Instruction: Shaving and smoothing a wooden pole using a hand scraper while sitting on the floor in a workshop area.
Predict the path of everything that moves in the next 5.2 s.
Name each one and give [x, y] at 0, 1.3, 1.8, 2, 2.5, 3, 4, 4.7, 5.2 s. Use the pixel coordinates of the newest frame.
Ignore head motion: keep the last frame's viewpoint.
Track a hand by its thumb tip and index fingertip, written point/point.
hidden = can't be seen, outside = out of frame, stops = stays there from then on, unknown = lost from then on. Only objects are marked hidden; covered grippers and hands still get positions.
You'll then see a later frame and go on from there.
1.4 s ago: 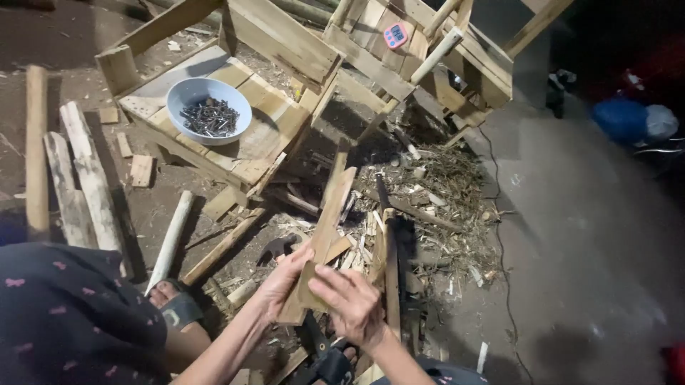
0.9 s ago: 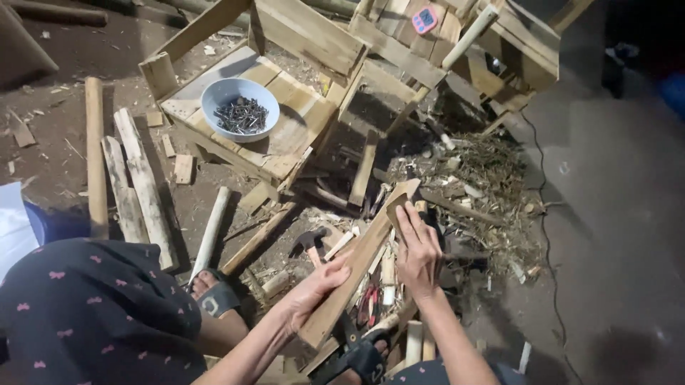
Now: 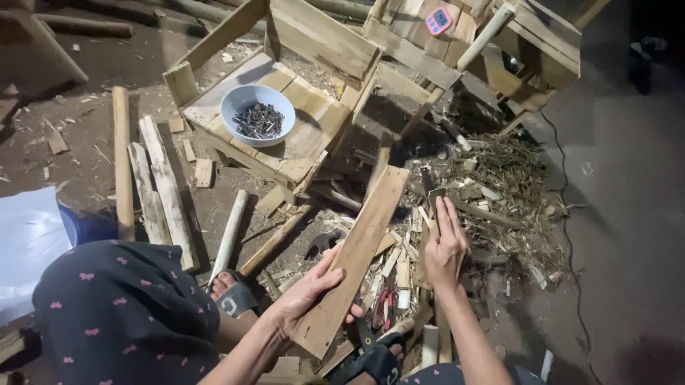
flat wooden plank: [355, 260] [349, 260] [349, 261] [348, 261] [348, 261] [349, 262] [347, 263] [343, 263] [341, 260]
piece of brown sandpaper: [437, 203] [403, 222] [392, 228] [392, 228] [393, 228] [394, 227] [394, 226] [392, 229] [378, 251]
left hand: [343, 273]/[351, 242] [341, 275]/[348, 239] [343, 281]/[344, 239] [342, 282]/[346, 239] [342, 284]/[344, 239] [343, 285]/[345, 240] [343, 288]/[344, 241] [341, 284]/[343, 238] [339, 281]/[340, 234]
right hand: [434, 222]/[438, 199] [408, 244]/[406, 214] [402, 251]/[395, 222] [400, 253]/[396, 221] [403, 251]/[396, 222] [402, 250]/[397, 222] [404, 251]/[397, 221] [400, 246]/[396, 224] [389, 272]/[379, 245]

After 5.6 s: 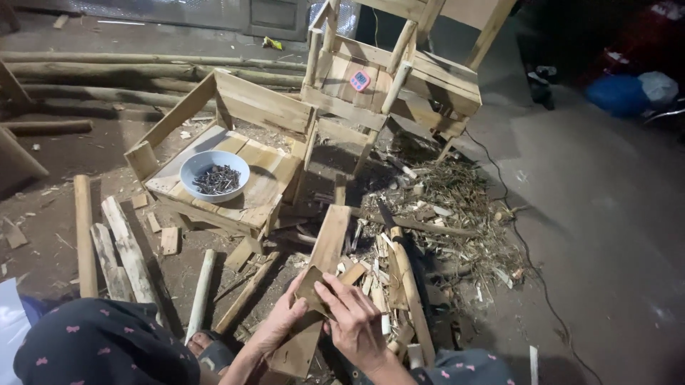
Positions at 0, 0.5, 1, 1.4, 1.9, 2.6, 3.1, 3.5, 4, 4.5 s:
flat wooden plank: [311, 291] [301, 287] [294, 265] [289, 264] [279, 266] [284, 267] [290, 267] [288, 265] [292, 266] [296, 268]
piece of brown sandpaper: [312, 290] [304, 291] [315, 262] [309, 264] [287, 305] [288, 300] [292, 297] [290, 313] [294, 310] [299, 302]
left hand: [308, 304]/[309, 272] [300, 301]/[297, 268] [289, 283]/[288, 251] [283, 285]/[286, 262] [275, 278]/[281, 258] [279, 273]/[285, 252] [285, 273]/[289, 252] [283, 269]/[285, 250] [285, 273]/[292, 253] [294, 274]/[295, 252]
right hand: [327, 308]/[318, 284] [321, 308]/[308, 287] [324, 273]/[320, 253] [326, 273]/[309, 250] [297, 313]/[285, 296] [307, 305]/[286, 289] [306, 304]/[291, 287] [304, 328]/[285, 305] [309, 332]/[294, 299] [305, 311]/[299, 290]

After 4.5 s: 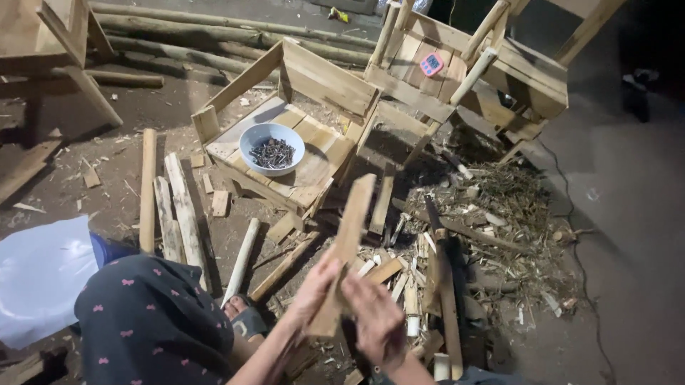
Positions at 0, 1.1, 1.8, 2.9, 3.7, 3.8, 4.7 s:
piece of brown sandpaper: [344, 290] [335, 304] [357, 266] [350, 274] [352, 275] [352, 273] [342, 298]
left hand: [342, 261]/[342, 238] [329, 259]/[333, 241] [346, 269]/[347, 244] [344, 269]/[343, 248] [345, 272]/[347, 249] [345, 272]/[345, 247] [342, 266]/[338, 240]
right hand: [348, 300]/[345, 278] [343, 320]/[335, 294] [367, 281]/[359, 259] [359, 286]/[350, 266] [368, 283]/[352, 265] [367, 286]/[353, 264] [349, 299]/[340, 286]

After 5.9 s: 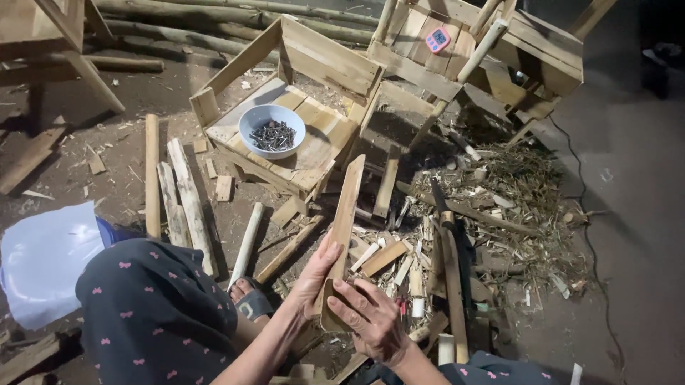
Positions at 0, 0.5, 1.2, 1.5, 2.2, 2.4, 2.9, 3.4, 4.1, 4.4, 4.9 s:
flat wooden plank: [338, 244] [341, 243] [341, 236] [340, 237] [343, 241] [347, 237] [352, 243] [353, 241] [357, 245] stops
piece of brown sandpaper: [333, 306] [339, 297] [336, 291] [337, 297] [343, 291] [346, 290] [356, 270] [354, 273] [398, 242] [395, 244] [364, 262]
left hand: [340, 247]/[343, 227] [340, 248]/[344, 230] [339, 246]/[346, 229] [338, 243]/[343, 226] [344, 250]/[348, 228] [344, 247]/[349, 227] [352, 257]/[356, 233] [351, 255]/[354, 230] [339, 251]/[350, 224] [341, 251]/[348, 225] [345, 254]/[352, 226]
right hand: [338, 315]/[326, 299] [354, 299]/[337, 285] [348, 304]/[334, 283] [341, 308]/[333, 288] [357, 293]/[341, 276] [358, 299]/[343, 278] [366, 284]/[355, 260] [363, 286]/[353, 265] [400, 258]/[401, 228] [396, 261]/[398, 232] [371, 264]/[364, 249]

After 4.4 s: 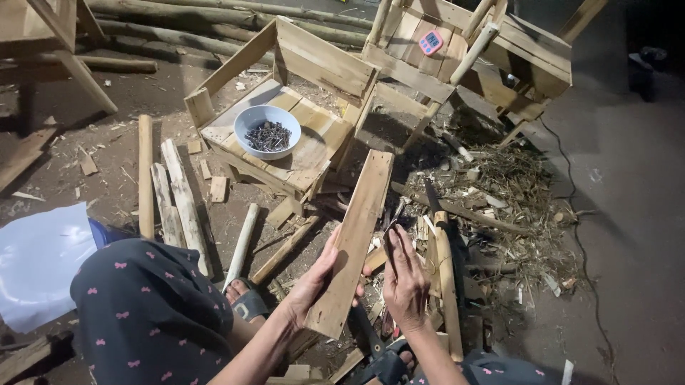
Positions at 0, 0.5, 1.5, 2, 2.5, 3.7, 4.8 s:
piece of brown sandpaper: [390, 243] [358, 261] [344, 281] [357, 260] [380, 247] [415, 244] [374, 265]
left hand: [336, 250]/[343, 225] [340, 253]/[346, 225] [339, 243]/[339, 219] [348, 250]/[352, 229] [337, 241]/[344, 218] [342, 248]/[360, 231] [348, 243]/[351, 227]
right hand: [391, 260]/[393, 231] [366, 263]/[359, 249] [356, 290]/[340, 271] [375, 267]/[359, 249] [389, 266]/[381, 236] [423, 241]/[410, 228] [371, 270]/[371, 254]

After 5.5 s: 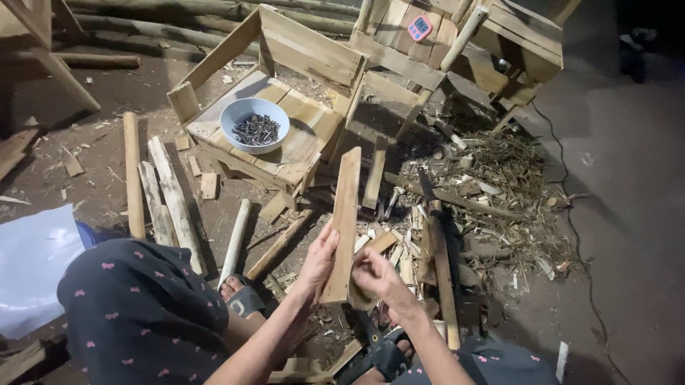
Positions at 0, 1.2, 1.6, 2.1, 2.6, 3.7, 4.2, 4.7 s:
flat wooden plank: [342, 226] [347, 235] [349, 233] [352, 237] [352, 238] [355, 233] stops
piece of brown sandpaper: [362, 287] [364, 285] [363, 299] [370, 277] [369, 280] [371, 279] [398, 244] [381, 240]
left hand: [339, 233]/[338, 213] [343, 242]/[343, 221] [344, 241]/[345, 219] [347, 245]/[349, 225] [348, 245]/[346, 226] [348, 241]/[346, 217] [350, 240]/[354, 218] [345, 240]/[358, 224]
right hand: [349, 275]/[349, 266] [352, 267]/[353, 273] [348, 282]/[343, 282] [358, 260]/[356, 268] [361, 262]/[360, 267] [359, 259]/[366, 271] [399, 231]/[399, 232] [382, 251]/[378, 229]

